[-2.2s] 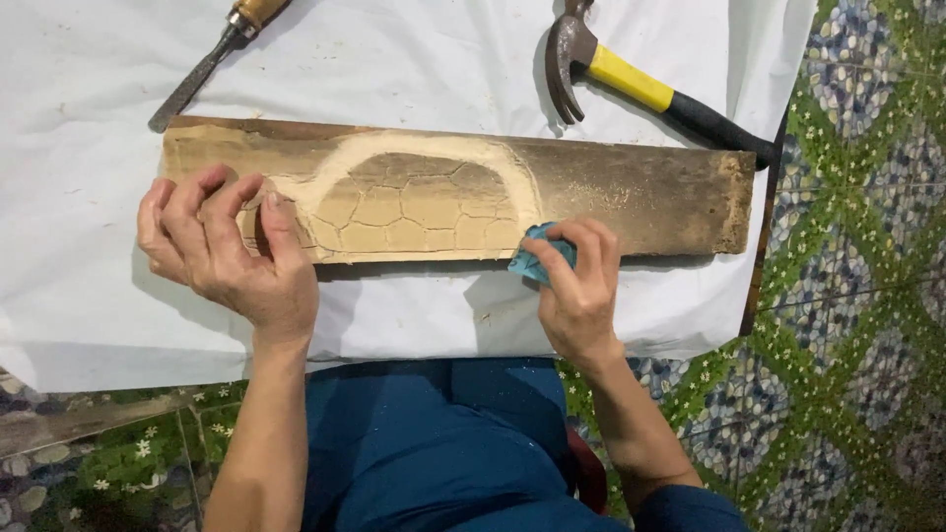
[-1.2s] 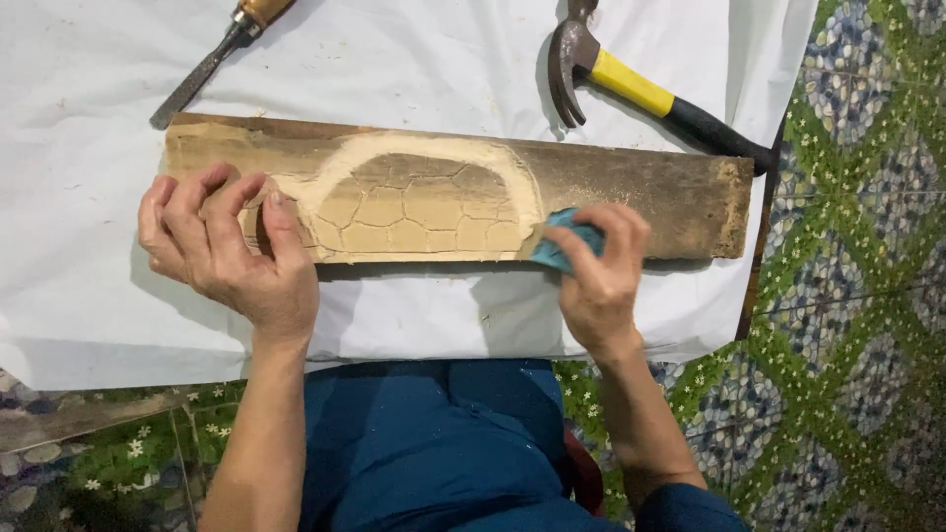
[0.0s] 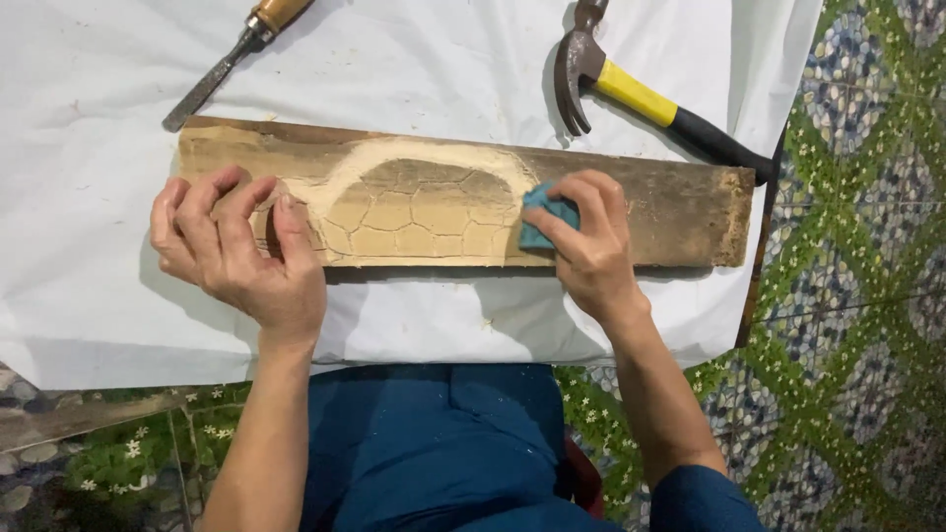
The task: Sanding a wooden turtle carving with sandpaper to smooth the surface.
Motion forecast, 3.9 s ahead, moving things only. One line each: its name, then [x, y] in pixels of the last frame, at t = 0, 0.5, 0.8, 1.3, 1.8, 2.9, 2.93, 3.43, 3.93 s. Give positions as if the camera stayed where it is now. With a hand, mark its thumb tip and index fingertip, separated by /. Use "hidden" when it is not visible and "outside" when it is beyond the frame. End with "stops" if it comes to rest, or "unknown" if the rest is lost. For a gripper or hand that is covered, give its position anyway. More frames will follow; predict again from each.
blue folded sandpaper: [548, 219] [553, 218] [542, 192] [551, 198] [547, 183] [558, 215] [560, 217] [565, 209] [605, 248]
right hand: [545, 214]/[534, 211] [526, 224]/[535, 207] [517, 197]/[525, 185] [531, 194]/[531, 190] [522, 198]/[530, 182] [553, 213]/[539, 209] [558, 213]/[541, 212] [541, 211]/[554, 202] [589, 246]/[589, 236]

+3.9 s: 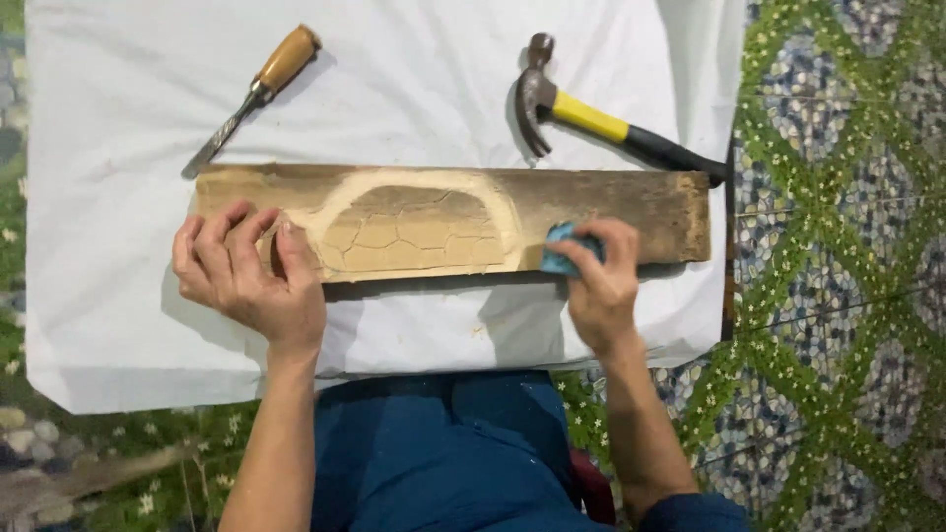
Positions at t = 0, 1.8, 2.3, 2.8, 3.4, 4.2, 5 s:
blue folded sandpaper: [571, 251] [587, 267] [546, 264] [533, 277] [539, 270] [528, 285] [535, 278]
right hand: [557, 251]/[555, 242] [591, 265]/[571, 261] [557, 262]/[529, 259] [538, 270]/[518, 269] [540, 265]/[519, 267] [525, 283]/[513, 278] [534, 277]/[517, 275]

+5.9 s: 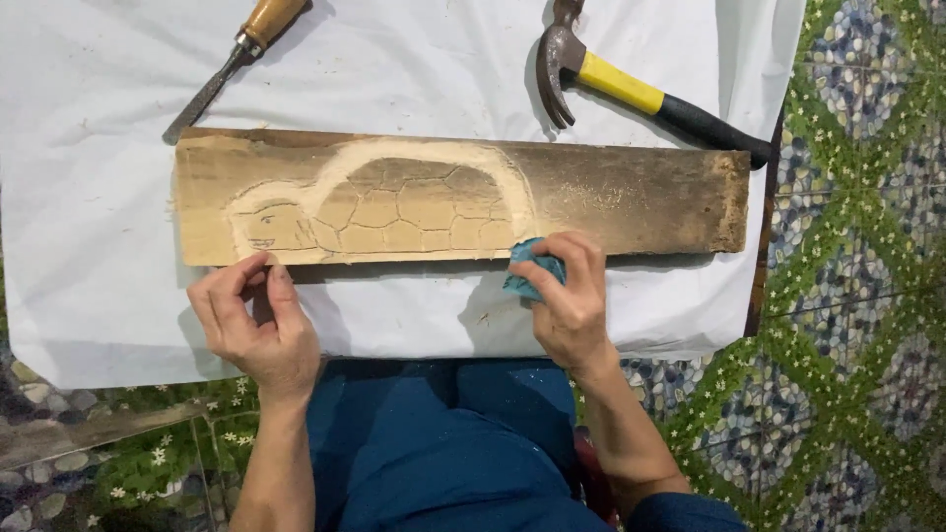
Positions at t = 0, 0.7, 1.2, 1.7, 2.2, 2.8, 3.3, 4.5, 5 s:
blue folded sandpaper: [534, 270] [539, 267] [545, 257] [534, 264] [551, 257] [527, 264] [537, 264] [544, 198] [524, 251]
left hand: [273, 257]/[260, 256] [272, 259]/[262, 256] [273, 259]/[261, 255] [275, 259]/[263, 255] [273, 260]/[264, 257] [273, 259]/[261, 255] [273, 259]/[263, 255] [440, 169]/[440, 159] [436, 187]/[423, 175]
right hand: [542, 264]/[517, 264] [536, 265]/[515, 264] [543, 256]/[525, 252] [534, 260]/[521, 252] [542, 257]/[527, 252] [528, 263]/[502, 261] [546, 261]/[517, 258] [540, 203]/[525, 199] [522, 252]/[503, 253]

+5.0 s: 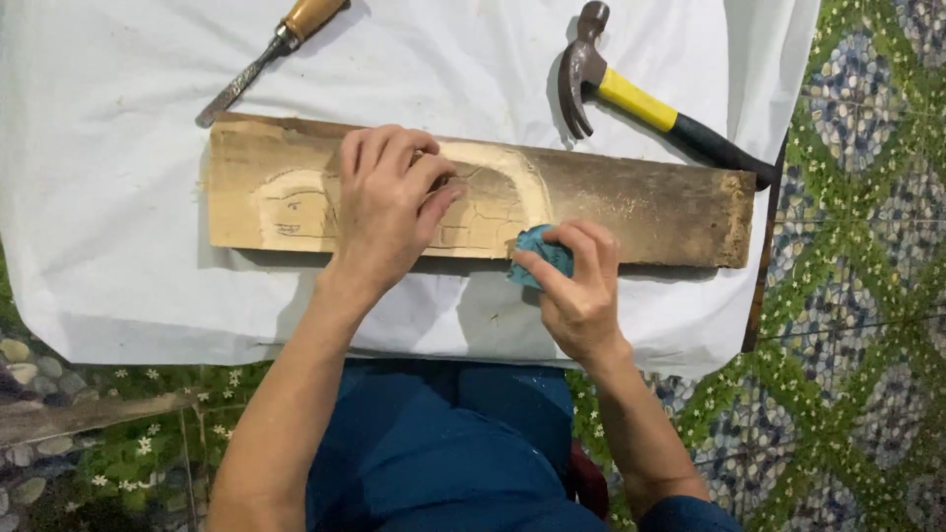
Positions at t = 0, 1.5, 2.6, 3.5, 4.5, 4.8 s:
blue folded sandpaper: [541, 257] [481, 260] [471, 308] [450, 284] [434, 285] [437, 281]
left hand: [459, 191]/[448, 178] [417, 224]/[402, 208] [482, 332]/[460, 284] [403, 265]/[402, 261] [330, 233]/[216, 203] [334, 233]/[225, 205]
right hand: [539, 258]/[520, 258] [491, 257]/[462, 259] [490, 308]/[465, 294] [446, 277]/[441, 255] [435, 274]/[420, 260] [446, 271]/[420, 255]

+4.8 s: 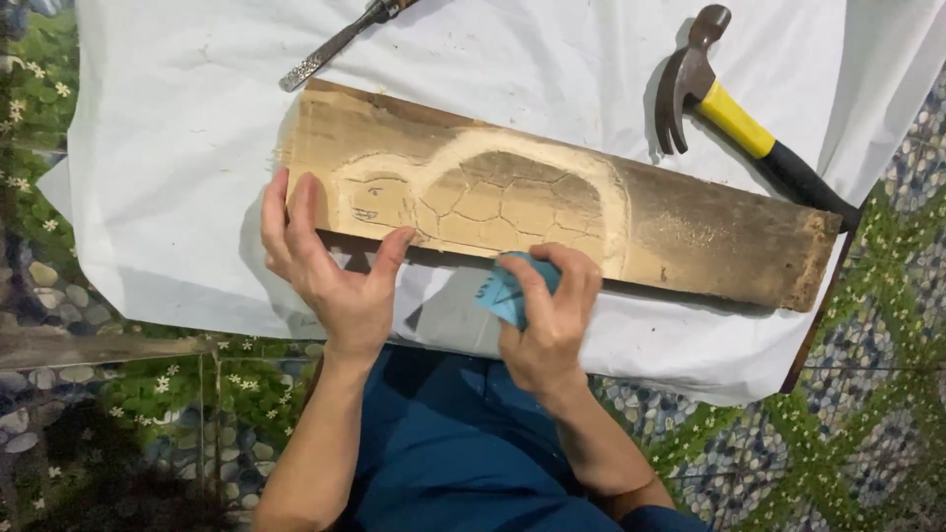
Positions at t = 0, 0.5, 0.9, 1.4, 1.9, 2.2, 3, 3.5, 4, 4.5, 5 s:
blue folded sandpaper: [514, 288] [485, 276] [482, 279] [537, 284] [555, 283] [579, 289] [585, 261] [592, 254] [589, 275] [580, 281] [563, 247]
right hand: [525, 279]/[500, 258] [500, 270]/[470, 253] [496, 272]/[466, 255] [535, 277]/[517, 259] [552, 279]/[538, 262] [578, 286]/[559, 265] [577, 252]/[590, 235] [586, 262]/[579, 243] [593, 277]/[577, 258] [575, 279]/[567, 261] [565, 242]/[552, 236]

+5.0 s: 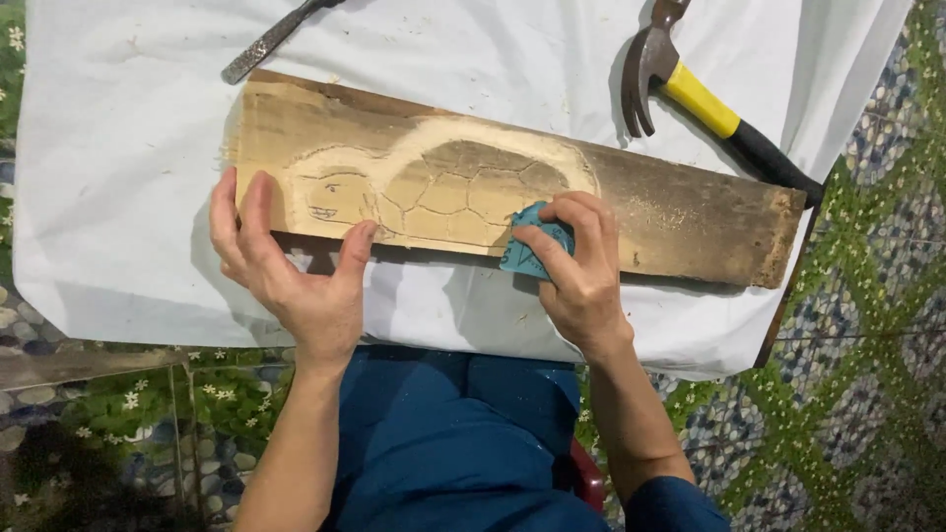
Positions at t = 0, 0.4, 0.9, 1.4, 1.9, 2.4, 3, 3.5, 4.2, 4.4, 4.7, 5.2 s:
blue folded sandpaper: [535, 241] [533, 254] [507, 242] [509, 234] [553, 233] [537, 248] [547, 236] [577, 258] [597, 263] [600, 249] [620, 250] [606, 257]
right hand: [537, 236]/[524, 230] [549, 249]/[522, 242] [517, 230]/[494, 235] [497, 234]/[498, 222] [577, 246]/[534, 221] [562, 251]/[525, 241] [546, 243]/[530, 231] [586, 266]/[562, 249] [595, 258]/[575, 254] [599, 244]/[580, 241] [611, 243]/[594, 242] [602, 249]/[584, 253]

